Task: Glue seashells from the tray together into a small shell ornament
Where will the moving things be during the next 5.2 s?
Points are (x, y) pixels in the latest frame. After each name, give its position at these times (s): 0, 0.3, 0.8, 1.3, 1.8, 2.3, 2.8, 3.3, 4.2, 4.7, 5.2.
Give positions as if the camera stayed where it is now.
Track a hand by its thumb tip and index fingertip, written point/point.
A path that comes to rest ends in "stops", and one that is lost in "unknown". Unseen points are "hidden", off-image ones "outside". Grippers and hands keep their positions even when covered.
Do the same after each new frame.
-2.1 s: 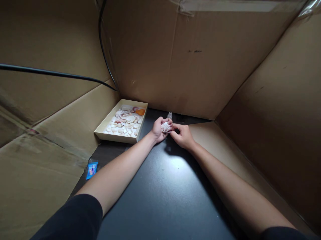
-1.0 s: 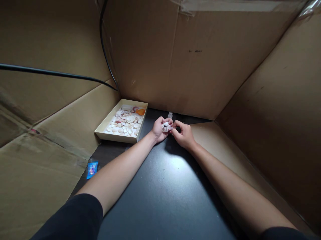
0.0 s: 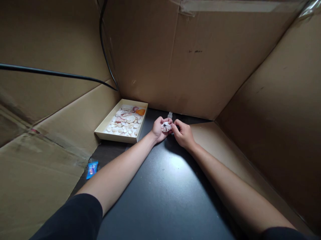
black glue cap with brush: (171, 125) (170, 125) (171, 125) (171, 126) (174, 127) (177, 125) stops
right hand: (172, 125)/(173, 131) (172, 125)/(173, 130) (171, 126)/(172, 131) (171, 126)/(173, 130) (177, 125)/(177, 130) (178, 126)/(180, 124) (178, 127)/(181, 124) (178, 126)/(181, 122) (179, 123)/(179, 117) (180, 125)/(178, 120) (179, 125)/(178, 121)

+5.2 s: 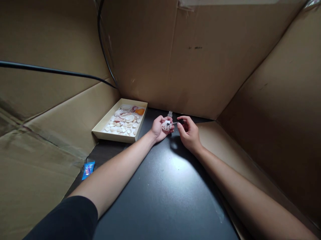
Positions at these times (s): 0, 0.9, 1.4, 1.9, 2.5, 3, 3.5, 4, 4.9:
black glue cap with brush: (179, 123) (178, 123) (178, 123) (177, 101) (173, 104) (173, 110) (174, 109) (173, 104) (176, 106)
left hand: (167, 120)/(170, 120) (166, 120)/(170, 121) (166, 120)/(170, 121) (166, 120)/(168, 121) (166, 119)/(169, 121) (167, 119)/(168, 121) (166, 120)/(166, 121) (166, 115)/(169, 120) (166, 113)/(168, 120)
right hand: (179, 124)/(178, 120) (178, 124)/(177, 121) (179, 124)/(178, 120) (178, 99)/(179, 96) (173, 107)/(172, 102) (170, 113)/(169, 110) (172, 111)/(172, 107) (170, 105)/(171, 103) (175, 109)/(175, 105)

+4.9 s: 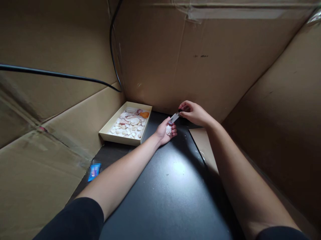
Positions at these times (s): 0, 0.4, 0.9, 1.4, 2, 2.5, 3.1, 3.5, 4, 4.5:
right hand: (180, 113)/(179, 110) (179, 110)/(181, 111) (184, 116)/(178, 112) (183, 119)/(177, 117) (182, 110)/(179, 109) (186, 106)/(182, 104) (185, 111)/(179, 107) (182, 109)/(179, 110) (183, 109)/(178, 109) (184, 112)/(179, 108)

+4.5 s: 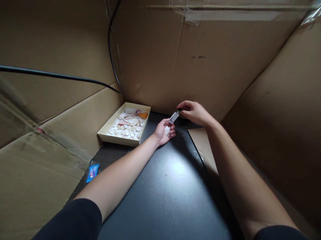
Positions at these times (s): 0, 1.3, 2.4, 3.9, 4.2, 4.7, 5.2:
white ribbed seashell: (167, 130) (167, 130) (168, 131) (168, 131) (168, 129) (173, 126) (171, 125)
black glue cap with brush: (181, 109) (182, 110) (176, 105) (181, 112) (179, 122) stops
left hand: (170, 119)/(171, 124) (171, 121)/(172, 124) (169, 119)/(170, 126) (169, 121)/(169, 125) (169, 124)/(168, 125) (175, 127)/(172, 127) (170, 120)/(177, 125)
right hand: (182, 113)/(177, 109) (181, 108)/(180, 109) (179, 100)/(178, 103) (185, 110)/(183, 111) (183, 120)/(181, 121) (182, 121)/(180, 122) (185, 119)/(182, 120)

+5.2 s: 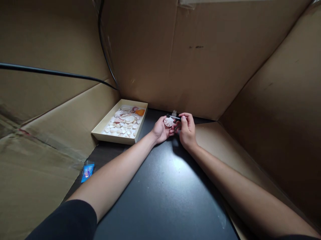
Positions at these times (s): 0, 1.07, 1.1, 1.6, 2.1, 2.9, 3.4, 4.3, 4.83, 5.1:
black glue cap with brush: (178, 118) (174, 121) (175, 122) (178, 125) (176, 127) (174, 131) (173, 132) (177, 126) stops
right hand: (183, 115)/(180, 117) (175, 121)/(173, 119) (175, 121)/(173, 119) (178, 127)/(177, 125) (176, 130)/(175, 129) (172, 136)/(171, 133) (170, 136)/(171, 133) (175, 131)/(177, 125) stops

